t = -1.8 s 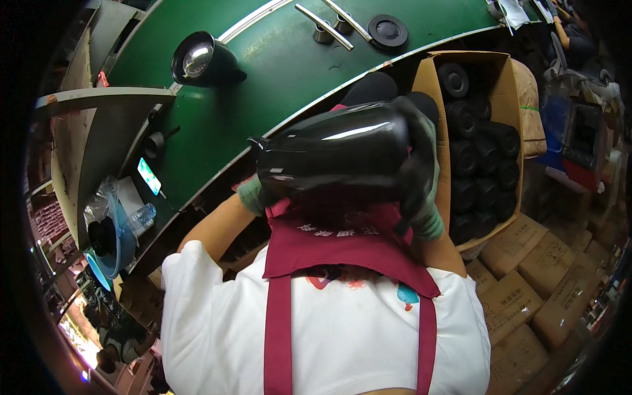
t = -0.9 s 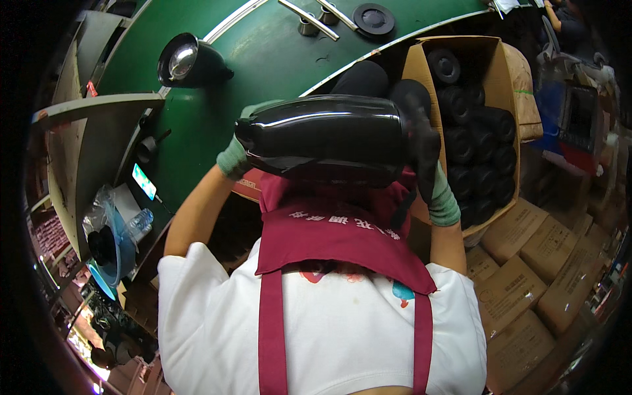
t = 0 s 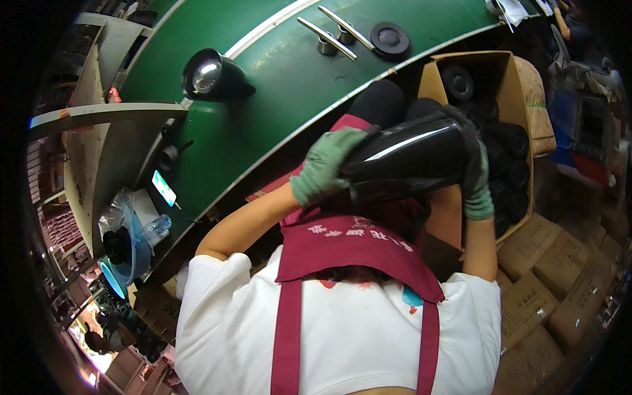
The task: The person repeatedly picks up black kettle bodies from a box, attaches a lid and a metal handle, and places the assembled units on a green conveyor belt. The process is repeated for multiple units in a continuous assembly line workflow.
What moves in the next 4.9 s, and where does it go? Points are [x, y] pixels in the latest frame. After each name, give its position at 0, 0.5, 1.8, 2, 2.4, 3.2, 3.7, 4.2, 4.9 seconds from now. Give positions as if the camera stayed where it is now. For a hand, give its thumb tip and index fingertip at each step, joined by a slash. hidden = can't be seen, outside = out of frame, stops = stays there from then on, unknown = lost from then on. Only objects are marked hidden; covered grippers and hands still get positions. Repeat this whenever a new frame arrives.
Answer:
glossy black kettle body: [405, 158] [392, 166] [387, 182] [387, 182] [387, 182] [387, 182] [387, 182] [387, 182] [399, 171]
round black plastic lid: [462, 146] [397, 142] [390, 160] [390, 160] [390, 160] [390, 160] [390, 160] [390, 160] [403, 153]
metal T-handle socket wrench: [327, 40] [334, 42] [437, 132] [433, 137] [416, 149] [399, 131] [413, 149] [402, 134] [438, 69]
left hand: [364, 183]/[370, 132] [321, 51]/[326, 36] [398, 126]/[409, 116] [393, 130]/[400, 122] [439, 138]/[464, 129] [404, 153]/[384, 118] [408, 135]/[403, 125] [421, 109]/[423, 99] [380, 172]/[391, 123]
right hand: [464, 134]/[452, 110] [398, 147]/[397, 116] [469, 149]/[449, 130] [448, 167]/[436, 151] [306, 184]/[306, 168] [390, 96]/[394, 91] [431, 162]/[425, 155] [393, 162]/[402, 173] [433, 98]/[434, 98]

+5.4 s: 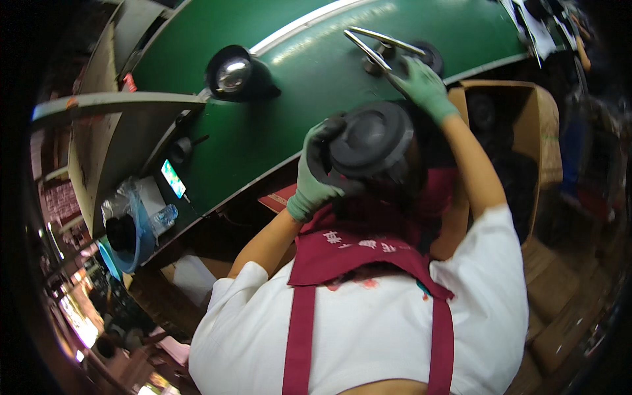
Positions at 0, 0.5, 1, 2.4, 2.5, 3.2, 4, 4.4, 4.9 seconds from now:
glossy black kettle body: [383, 168] [349, 80] outside stops
glossy black kettle body: [240, 75] [240, 75] [245, 74] [373, 183] [356, 176] [360, 179] [364, 182] [363, 185] [352, 180]
round black plastic lid: [370, 138] [307, 90] hidden hidden hidden hidden hidden hidden hidden
round black plastic lid: [425, 57] [425, 57] [425, 57] [425, 57] [425, 57] [438, 69] [451, 203] [443, 204] [419, 199]
left hand: [364, 189]/[338, 122] [297, 85]/[330, 77] [258, 101]/[246, 85] [325, 179]/[344, 158] [328, 170]/[341, 154] unknown
right hand: [391, 76]/[401, 58] [404, 106]/[400, 78] outside [424, 213]/[431, 173] [413, 204]/[418, 166] [422, 75]/[444, 56] [443, 224]/[449, 160] [446, 211]/[439, 164] [452, 225]/[454, 181]

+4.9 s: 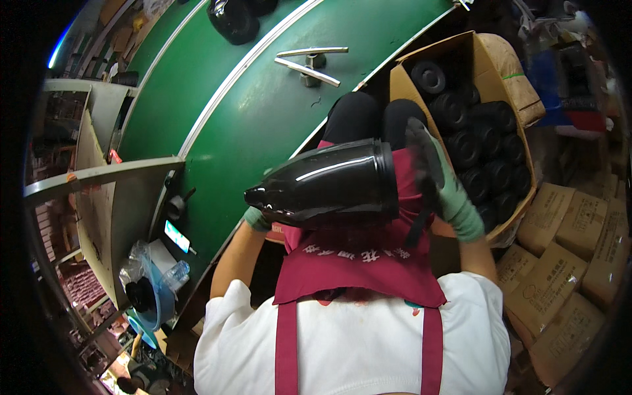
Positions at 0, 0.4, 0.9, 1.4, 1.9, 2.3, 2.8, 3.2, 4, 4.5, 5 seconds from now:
glossy black kettle body: [324, 186] [341, 190] [341, 173] [347, 175] [343, 170] [340, 161] [343, 155] [349, 157] [394, 140] [380, 191] [399, 186]
round black plastic lid: [391, 180] [406, 179] [416, 164] [411, 169] [414, 155] [422, 144] [417, 142] [416, 149] [441, 152] [380, 168] [396, 153]
left hand: [278, 181]/[289, 169] [301, 173]/[306, 155] [298, 166]/[308, 151] [313, 168]/[319, 136] [303, 164]/[304, 137] [301, 177]/[309, 152] [306, 158]/[312, 130] [309, 158]/[310, 126] [390, 175]/[375, 147] [351, 190]/[343, 149] [408, 185]/[391, 125]
right hand: [414, 185]/[406, 145] [408, 149]/[384, 128] [411, 155]/[391, 123] [411, 132]/[382, 122] [402, 130]/[383, 111] [398, 168]/[400, 117] [429, 145]/[397, 128] [423, 153]/[411, 121] [415, 150]/[410, 123] [394, 156]/[386, 132] [320, 85]/[325, 66]

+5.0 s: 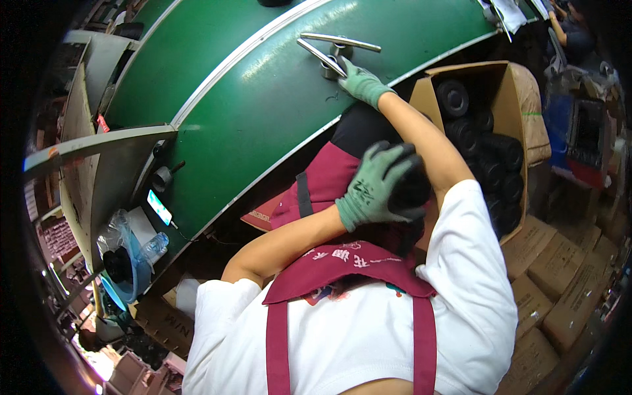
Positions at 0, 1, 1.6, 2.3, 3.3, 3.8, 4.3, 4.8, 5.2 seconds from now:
glossy black kettle body: [400, 212] [385, 202] [385, 202] [385, 202] [385, 202] [385, 202] [381, 198] [322, 192] [257, 134]
round black plastic lid: [405, 183] [393, 185] [393, 185] [393, 185] [393, 185] [393, 185] [382, 175] [282, 164] hidden
metal T-handle socket wrench: [327, 61] [411, 167] [386, 170] [354, 147] [368, 159] [387, 114] [352, 91] [320, 73] [320, 73]
left hand: [408, 211]/[406, 152] [402, 148]/[393, 136] [396, 130]/[410, 122] [372, 149]/[362, 153] [357, 169]/[361, 148] [361, 130]/[366, 89] [378, 201]/[385, 146] [292, 191]/[286, 149] [234, 152]/[229, 142]
right hand: [331, 81]/[339, 60] [418, 170]/[417, 141] [321, 210]/[322, 194] [340, 106]/[341, 102] [371, 136]/[380, 141] [404, 106]/[405, 96] [351, 72]/[359, 62] [385, 211]/[375, 169] [296, 143]/[295, 120]

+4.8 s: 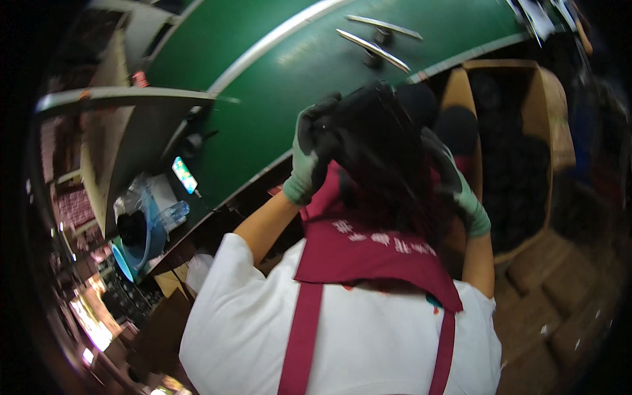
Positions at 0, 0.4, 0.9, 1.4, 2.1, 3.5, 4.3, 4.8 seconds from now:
glossy black kettle body: [375, 148] [310, 93] [275, 45] outside outside stops
stack of black plastic lids: hidden hidden hidden hidden hidden [481, 249] [477, 236] [479, 235]
left hand: [342, 146]/[341, 106] [280, 111]/[274, 102] [274, 57]/[256, 42] outside [491, 133]/[484, 109] [473, 260]/[489, 247] [453, 236]/[469, 232] [465, 241]/[481, 230]
right hand: [428, 186]/[423, 142] [346, 110]/[346, 89] [410, 124]/[415, 108] [487, 191]/[487, 188] [496, 139]/[497, 127] [479, 248]/[483, 244] [493, 238]/[487, 232] [487, 233]/[480, 226]

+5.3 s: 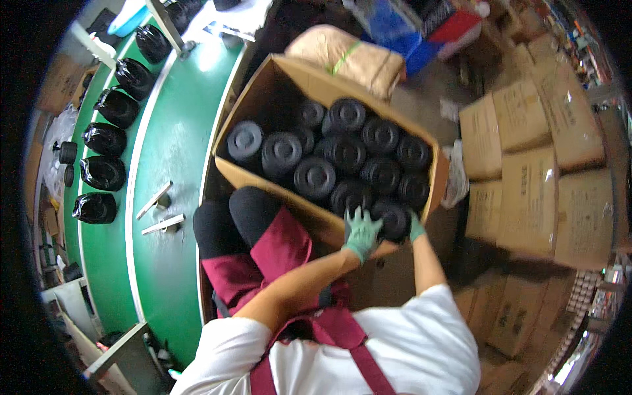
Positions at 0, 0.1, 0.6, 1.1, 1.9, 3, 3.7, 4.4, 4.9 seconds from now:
stack of black plastic lids: [391, 220] [389, 220] [387, 217] [389, 218] [394, 219] [389, 228] [133, 242] [131, 250] [113, 259]
left hand: [378, 236]/[382, 219] [376, 234]/[377, 217] [373, 232]/[373, 215] [375, 231]/[376, 203] [385, 231]/[375, 203] [369, 267]/[352, 208] [125, 266]/[128, 258] [105, 296]/[97, 311] [117, 311]/[113, 310]
right hand: [402, 204]/[390, 203] [404, 204]/[393, 203] [434, 214]/[440, 210] [413, 205]/[408, 206] [399, 202]/[391, 200] [339, 184]/[325, 181] [151, 222]/[151, 229] [131, 268]/[110, 256] [149, 298]/[127, 286]

